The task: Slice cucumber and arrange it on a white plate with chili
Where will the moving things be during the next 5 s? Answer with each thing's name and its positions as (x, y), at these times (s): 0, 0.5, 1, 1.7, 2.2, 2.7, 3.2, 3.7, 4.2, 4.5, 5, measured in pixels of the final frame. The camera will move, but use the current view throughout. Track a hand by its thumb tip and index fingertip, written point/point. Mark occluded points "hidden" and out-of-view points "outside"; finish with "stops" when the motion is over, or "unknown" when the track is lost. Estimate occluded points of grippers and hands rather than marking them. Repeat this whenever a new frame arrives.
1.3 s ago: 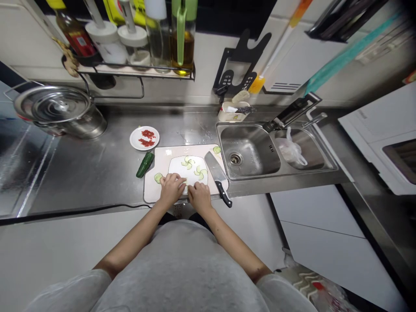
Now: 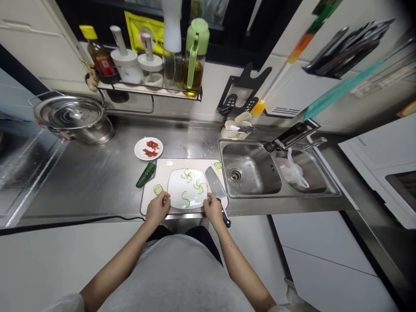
thin cucumber slice: hidden hidden hidden (157, 189) (153, 188) (171, 187) (175, 190) (177, 192) (179, 194) (183, 196) (185, 195)
left hand: (168, 200)/(170, 197) (168, 200)/(168, 197) (152, 193)/(151, 189) (157, 189)/(155, 187) (159, 186)/(156, 185) (167, 188)/(164, 180) (173, 189)/(172, 186) (175, 192)/(174, 192) (176, 192)/(176, 191) (180, 192)/(179, 191) (182, 198)/(183, 194)
right hand: (207, 200)/(205, 194) (207, 199)/(207, 194) (205, 194)/(204, 189) (199, 197)/(198, 192) (194, 195)/(192, 191) (176, 186)/(175, 184) (177, 187)/(178, 190) (179, 189)/(179, 192) (181, 189)/(181, 192) (184, 193)/(187, 193) (188, 195)/(189, 194)

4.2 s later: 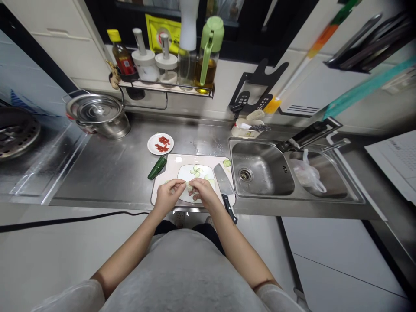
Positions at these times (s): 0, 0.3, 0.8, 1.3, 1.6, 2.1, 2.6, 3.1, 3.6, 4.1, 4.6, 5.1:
thin cucumber slice: (188, 186) (192, 189) (193, 189) (194, 193) (193, 193) (194, 194) (196, 194) (197, 194) (197, 194) (193, 192) stops
left hand: (186, 185)/(185, 184) (189, 185)/(188, 185) (191, 192)/(192, 188) (189, 194)/(192, 192) (189, 194)/(191, 192) (191, 193)/(191, 191) (193, 191)/(192, 191) (194, 191)/(192, 190) (194, 190)/(192, 190) (181, 189)/(181, 189) (168, 186)/(168, 182) (169, 182)/(169, 180)
right hand: (190, 182)/(190, 185) (193, 186)/(196, 187) (196, 189)/(198, 189) (197, 190)/(196, 190) (197, 190)/(196, 190) (197, 190)/(197, 189) (201, 192)/(203, 191) (203, 192)/(204, 191) (202, 190)/(203, 192) (207, 191)/(207, 194) (205, 191)/(205, 195) (202, 189)/(202, 193)

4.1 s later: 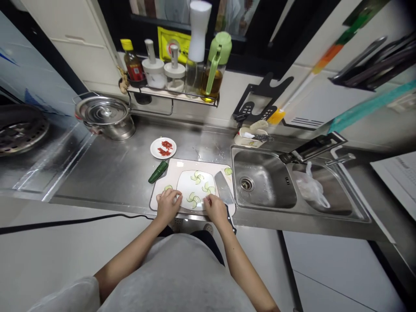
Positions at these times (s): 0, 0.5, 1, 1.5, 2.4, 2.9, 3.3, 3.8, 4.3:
thin cucumber slice: (168, 188) (168, 190) (166, 189) (180, 185) (182, 187) (183, 184) stops
left hand: (180, 195)/(181, 194) (168, 191)/(167, 187) (169, 187)/(169, 185) (180, 183)/(177, 174) (180, 181)/(184, 183) (183, 182)/(182, 181) (183, 182)/(181, 179) (181, 184)/(183, 178) (182, 183)/(185, 179)
right hand: (206, 198)/(206, 202) (204, 198)/(204, 203) (201, 196)/(201, 201) (182, 181)/(181, 181) (184, 184)/(187, 185) (183, 183)/(186, 186) (183, 184)/(186, 187) (184, 185)/(186, 188) (186, 185)/(187, 184)

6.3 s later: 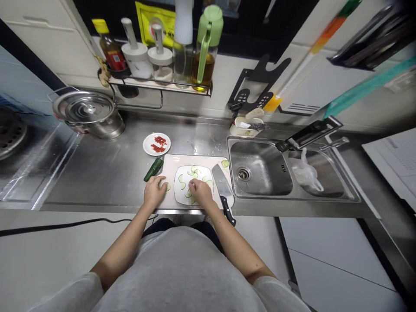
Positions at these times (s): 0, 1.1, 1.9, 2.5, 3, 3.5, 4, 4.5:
thin cucumber slice: (167, 186) (166, 187) (176, 181) (179, 182) (181, 184) (182, 185) (181, 189) (182, 182)
left hand: (165, 183)/(166, 178) (166, 186)/(165, 183) (177, 185)/(175, 177) (177, 184)/(179, 177) (176, 186)/(182, 179) (177, 186)/(181, 178) (180, 184)/(182, 183) (181, 184)/(180, 179)
right hand: (191, 184)/(189, 186) (192, 190)/(190, 191) (179, 184)/(177, 182) (181, 182)/(182, 185) (182, 185)/(183, 187) (183, 185)/(183, 187) (184, 188)/(184, 190) (184, 182)/(188, 183)

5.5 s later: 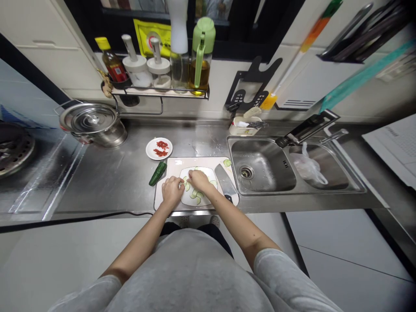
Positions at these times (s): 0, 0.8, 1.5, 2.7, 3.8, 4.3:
small red chili piece: hidden hidden hidden (161, 148) (191, 163) (200, 169)
left hand: (182, 184)/(183, 183) (186, 182)/(184, 183) (183, 192)/(184, 191) (172, 191)/(173, 190) (190, 163)/(190, 164) (189, 166)/(189, 166)
right hand: (188, 180)/(190, 178) (193, 181)/(195, 180) (212, 191)/(212, 193) (163, 149)/(162, 150) (193, 162)/(192, 163) (202, 168)/(201, 169)

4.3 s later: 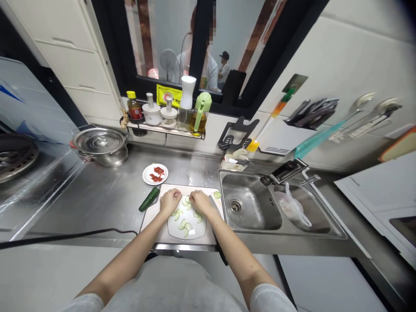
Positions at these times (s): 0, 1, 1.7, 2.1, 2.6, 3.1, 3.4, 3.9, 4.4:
small red chili piece: hidden hidden hidden hidden (154, 175) (157, 174) (178, 191) (191, 209) (193, 211)
left hand: (180, 194)/(180, 194) (186, 201)/(186, 200) (177, 189)/(177, 189) (150, 179)/(152, 178) (153, 177)/(155, 176) (159, 172)/(159, 174) (178, 189)/(178, 191) (192, 210)/(190, 210) (194, 214)/(192, 214)
right hand: (192, 197)/(191, 198) (191, 201)/(190, 201) (192, 196)/(192, 198) (196, 198)/(196, 202) (200, 202)/(199, 206) (199, 201)/(197, 204) (195, 198)/(194, 200) (193, 210)/(192, 212) (195, 212)/(195, 215)

